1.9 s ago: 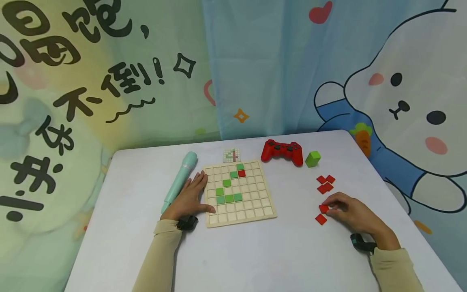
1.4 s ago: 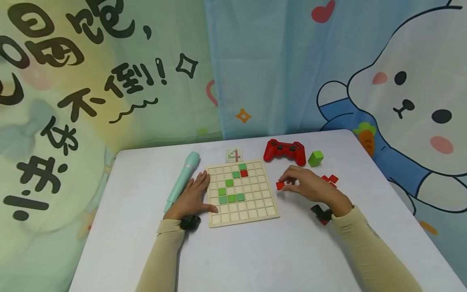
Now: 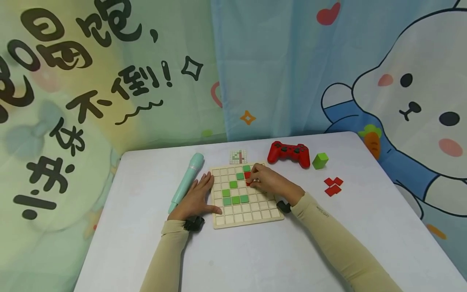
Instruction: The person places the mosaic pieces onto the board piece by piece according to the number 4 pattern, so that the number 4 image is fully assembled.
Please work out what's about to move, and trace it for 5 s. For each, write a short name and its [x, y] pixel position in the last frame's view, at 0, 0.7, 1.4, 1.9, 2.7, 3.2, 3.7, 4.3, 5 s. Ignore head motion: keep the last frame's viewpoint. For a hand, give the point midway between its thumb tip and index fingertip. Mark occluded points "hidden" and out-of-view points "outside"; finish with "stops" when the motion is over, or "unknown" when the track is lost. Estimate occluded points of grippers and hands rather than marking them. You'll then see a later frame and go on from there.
red square mosaic tile: [329, 222] [329, 222] [327, 220] [311, 201] [255, 189] stops
right hand: [254, 184] [329, 199] [331, 218] [316, 202] [260, 190] [257, 191] [256, 190] [340, 177] [340, 189]

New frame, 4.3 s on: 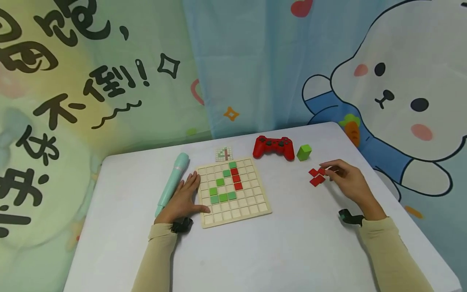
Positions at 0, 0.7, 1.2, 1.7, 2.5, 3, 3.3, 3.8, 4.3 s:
red square mosaic tile: [320, 178] [320, 178] [321, 181] [316, 173] [242, 193] stops
right hand: [323, 168] [323, 180] [325, 180] [317, 176] [247, 194] [245, 195] [261, 187] [316, 182] [316, 184]

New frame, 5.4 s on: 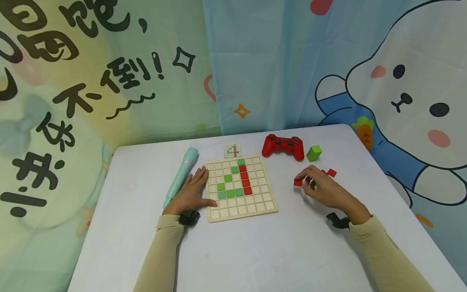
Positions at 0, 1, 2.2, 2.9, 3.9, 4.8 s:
red square mosaic tile: [298, 182] [249, 199] stops
red square mosaic tile: [332, 173] [332, 173] [332, 173] [332, 173] [297, 177] [252, 208]
right hand: [303, 183] [255, 199] [343, 171] [336, 173] [302, 178] [258, 208]

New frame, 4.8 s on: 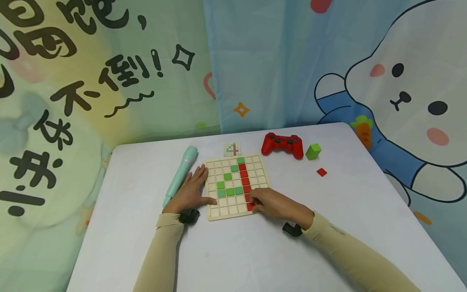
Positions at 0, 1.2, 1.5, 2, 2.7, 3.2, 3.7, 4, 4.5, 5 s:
red square mosaic tile: [322, 172] [321, 171] [321, 171] [311, 172] [258, 188] stops
right hand: [257, 207] [325, 170] [327, 172] [316, 174] [265, 187] [261, 188] [266, 178] [278, 176] stops

